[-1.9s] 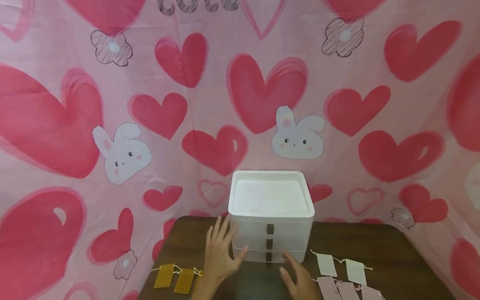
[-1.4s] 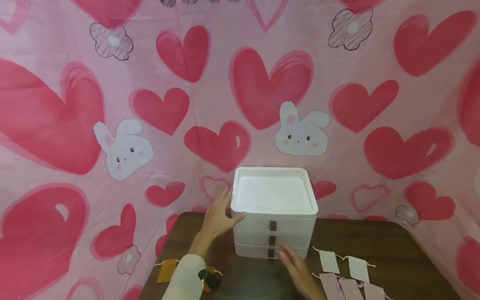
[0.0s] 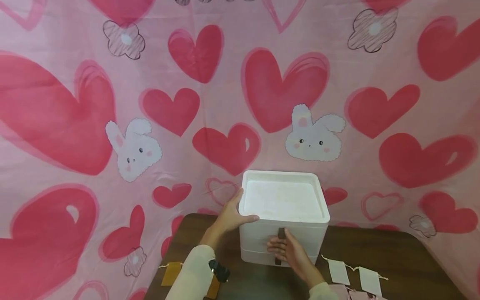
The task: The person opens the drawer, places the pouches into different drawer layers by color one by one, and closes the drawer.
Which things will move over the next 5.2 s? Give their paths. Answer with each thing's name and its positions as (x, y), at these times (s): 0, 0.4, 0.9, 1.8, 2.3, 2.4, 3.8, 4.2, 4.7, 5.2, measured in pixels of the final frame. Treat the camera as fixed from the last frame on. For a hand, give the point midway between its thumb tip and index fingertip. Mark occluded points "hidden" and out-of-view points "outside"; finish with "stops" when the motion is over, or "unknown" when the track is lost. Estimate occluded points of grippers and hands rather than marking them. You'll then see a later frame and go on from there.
white plastic drawer with brown tab: (282, 233) (282, 234) (283, 235) (285, 241) (286, 243) (286, 245) (285, 253) stops
right hand: (277, 237) (279, 239) (280, 241) (281, 256) (282, 267) (283, 269) (283, 297) outside (285, 298) (290, 296)

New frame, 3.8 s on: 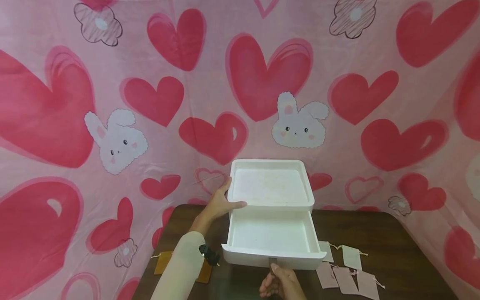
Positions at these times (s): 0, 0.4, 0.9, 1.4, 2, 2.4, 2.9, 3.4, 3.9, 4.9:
right hand: (270, 278) (271, 283) (272, 279) (277, 277) (304, 270) (327, 266) (352, 251) (357, 231) (344, 223) (331, 236)

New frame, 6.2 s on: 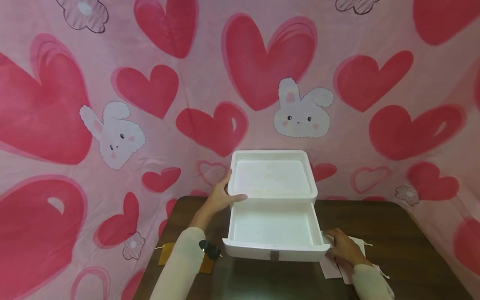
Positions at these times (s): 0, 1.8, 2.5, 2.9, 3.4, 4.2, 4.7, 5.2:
white drawstring pouch: (329, 240) (328, 240) (327, 236) (329, 229) (333, 221) (340, 206) (333, 201) (316, 199)
right hand: (327, 246) (330, 245) (332, 241) (336, 234) (340, 226) (346, 211) (338, 205) (322, 204)

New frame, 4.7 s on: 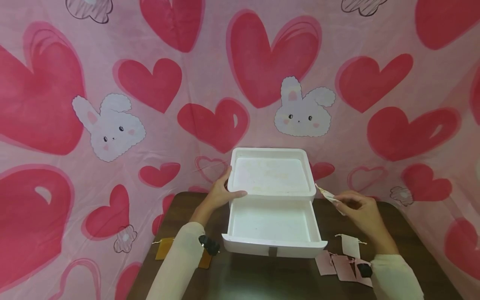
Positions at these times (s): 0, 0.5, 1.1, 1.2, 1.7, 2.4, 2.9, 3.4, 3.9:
white drawstring pouch: (332, 199) (316, 197) (298, 198) (296, 199) (284, 202) (275, 207) (274, 206) (274, 219) (274, 219)
right hand: (337, 203) (321, 202) (303, 203) (301, 204) (288, 207) (280, 213) (280, 212) (278, 206) (284, 206)

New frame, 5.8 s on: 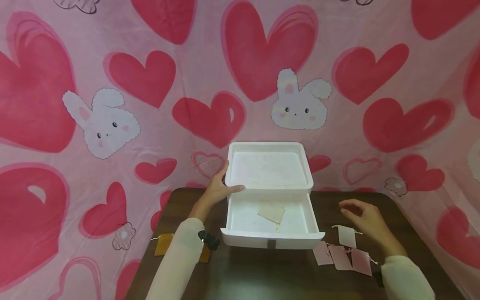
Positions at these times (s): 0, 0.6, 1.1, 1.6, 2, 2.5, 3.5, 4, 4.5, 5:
white drawstring pouch: (347, 237) (347, 237) (347, 237) (347, 237) (347, 234) (346, 234) (344, 235) (344, 236) (347, 229) (348, 223)
right hand: (343, 209) (349, 219) (348, 224) (347, 231) (346, 236) (344, 237) (344, 240) (346, 242) (350, 235) (352, 229)

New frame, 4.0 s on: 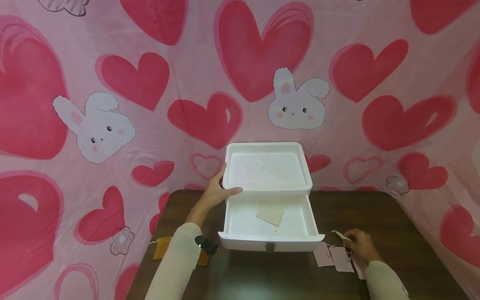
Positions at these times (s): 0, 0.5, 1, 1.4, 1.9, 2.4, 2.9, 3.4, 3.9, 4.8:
white drawstring pouch: (343, 238) (347, 231) (348, 224) (347, 218) (344, 209) (341, 202) (337, 197) (328, 195) (315, 194) (291, 196)
right hand: (347, 243) (351, 236) (353, 230) (351, 222) (349, 213) (345, 206) (340, 201) (330, 198) (317, 197) (290, 200)

